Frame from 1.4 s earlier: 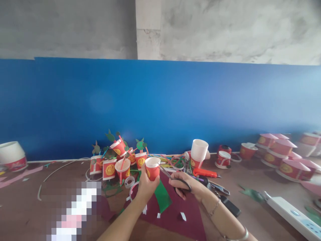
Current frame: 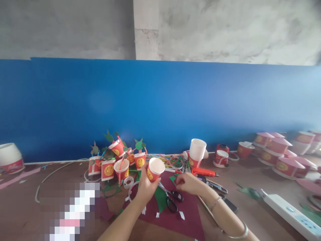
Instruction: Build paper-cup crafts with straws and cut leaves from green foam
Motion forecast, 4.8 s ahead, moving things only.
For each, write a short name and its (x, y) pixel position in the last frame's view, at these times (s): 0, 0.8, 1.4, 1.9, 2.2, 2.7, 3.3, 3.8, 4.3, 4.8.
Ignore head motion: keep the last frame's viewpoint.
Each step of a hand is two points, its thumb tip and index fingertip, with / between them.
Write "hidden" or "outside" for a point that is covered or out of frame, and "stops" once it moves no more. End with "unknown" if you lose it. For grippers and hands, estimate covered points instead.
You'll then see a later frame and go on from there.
red paper cup: (155, 170) (156, 171) (159, 174) (160, 174) (160, 174) (160, 174) (160, 174) (160, 174) (170, 187) (168, 178)
wooden stick: (202, 201) (191, 187) (189, 195) (189, 195) (189, 195) (190, 194) (188, 194) (188, 195) (187, 201) (181, 188)
left hand: (158, 178)/(149, 163) (161, 179)/(155, 164) (162, 183)/(159, 166) (163, 183)/(158, 166) (163, 184)/(159, 166) (163, 184)/(159, 166) (163, 183)/(160, 168) (163, 184)/(159, 170) (167, 194)/(169, 178) (169, 190)/(167, 174)
right hand: (180, 189)/(179, 188) (180, 177)/(181, 183) (175, 184)/(177, 191) (174, 184)/(177, 190) (174, 184)/(177, 190) (174, 184)/(177, 191) (175, 184)/(176, 189) (173, 184)/(174, 189) (170, 181)/(174, 187) (175, 186)/(173, 180)

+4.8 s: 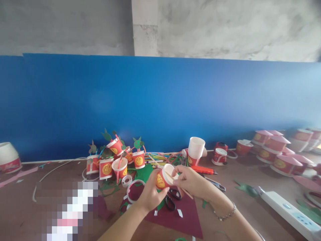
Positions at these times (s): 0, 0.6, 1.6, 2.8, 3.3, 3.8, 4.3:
red paper cup: (166, 177) (175, 188) (163, 177) (162, 183) (161, 184) (160, 181) (161, 182)
wooden stick: (180, 186) (173, 181) (192, 152) (178, 179) (173, 182) (170, 183) (169, 184)
left hand: (167, 188)/(166, 172) (179, 208)/(175, 178) (169, 186)/(162, 167) (170, 194)/(166, 175) (170, 195)/(167, 179) (169, 188)/(168, 178) (169, 189)/(170, 181)
right hand: (173, 184)/(172, 178) (170, 166)/(172, 172) (190, 152)/(185, 153) (174, 176)/(173, 181) (172, 179)/(175, 188) (173, 179)/(172, 188) (173, 180)/(175, 192)

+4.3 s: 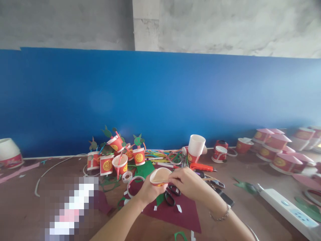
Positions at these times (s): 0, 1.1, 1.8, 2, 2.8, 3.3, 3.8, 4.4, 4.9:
red paper cup: (161, 178) (165, 182) (159, 169) (152, 167) (156, 169) (160, 172) (161, 172) (167, 180) (167, 180)
wooden stick: (169, 181) (159, 182) (160, 180) (161, 193) (177, 161) (168, 168) (175, 158) (173, 164) (172, 166)
left hand: (168, 185)/(170, 177) (174, 196)/(174, 190) (164, 175)/(160, 163) (160, 169)/(155, 164) (165, 174)/(157, 165) (166, 183)/(160, 165) (168, 182)/(160, 164) (172, 193)/(166, 169) (172, 191)/(166, 168)
right hand: (173, 177)/(174, 189) (175, 175)/(170, 183) (157, 187)/(158, 193) (154, 193)/(157, 201) (174, 171)/(170, 171) (166, 179)/(166, 182) (173, 169)/(168, 164) (169, 172)/(169, 172) (167, 169)/(168, 173)

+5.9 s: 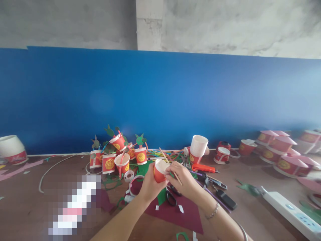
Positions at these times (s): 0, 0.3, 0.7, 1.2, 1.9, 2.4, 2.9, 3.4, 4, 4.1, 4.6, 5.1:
red paper cup: (160, 171) (161, 171) (160, 170) (164, 173) (169, 181) (170, 181) (170, 181) (165, 174) (159, 169) (159, 169) (160, 170) (156, 167)
wooden stick: (171, 167) (171, 167) (173, 164) (179, 160) (175, 165) (175, 164) (176, 166) (178, 157) (183, 177) (183, 177) (183, 177) (180, 177)
left hand: (166, 179)/(161, 164) (166, 179)/(161, 164) (167, 178)/(160, 165) (171, 185)/(163, 165) (174, 195)/(169, 170) (175, 195)/(169, 170) (175, 196)/(170, 171) (171, 184)/(164, 166) (165, 175)/(157, 163) (165, 175)/(157, 163) (168, 178)/(159, 166) (163, 172)/(154, 162)
right hand: (168, 176)/(167, 177) (167, 175)/(167, 177) (168, 170)/(167, 173) (173, 166)/(171, 164) (172, 171)/(172, 173) (171, 171)/(172, 172) (171, 171)/(174, 173) (178, 160)/(177, 167) (182, 167)/(185, 187) (181, 167)/(185, 187) (180, 166)/(184, 185) (183, 169)/(189, 191)

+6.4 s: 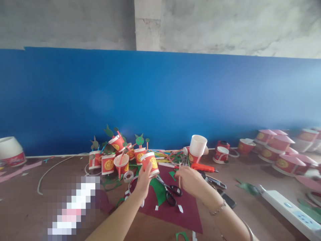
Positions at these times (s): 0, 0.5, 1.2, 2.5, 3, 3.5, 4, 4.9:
black-handled scissors: (168, 190) (167, 189) (167, 186) (168, 185) (166, 177) (166, 177) (169, 186) (169, 187)
wooden stick: (180, 175) (184, 190) stops
right hand: (183, 178)/(178, 182) (175, 191)/(165, 181) (171, 185)/(162, 173) (161, 176)/(155, 180) (164, 179)/(162, 182) (164, 179)/(162, 184) (162, 177)/(157, 184) (162, 178)/(157, 184)

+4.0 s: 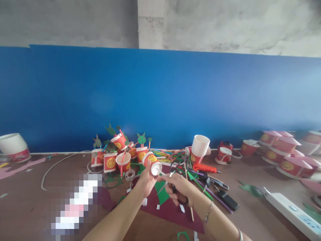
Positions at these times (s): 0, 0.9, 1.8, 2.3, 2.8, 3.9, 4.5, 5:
black-handled scissors: (171, 185) (171, 187) (163, 180) (168, 185) (170, 187) (162, 181) (172, 184) (170, 188)
right hand: (164, 177)/(158, 183) (163, 177)/(158, 183) (169, 187)/(164, 181) (164, 180)/(158, 181) (164, 178)/(157, 176) (167, 187)/(160, 173) (163, 174)/(161, 180) (162, 180)/(156, 178)

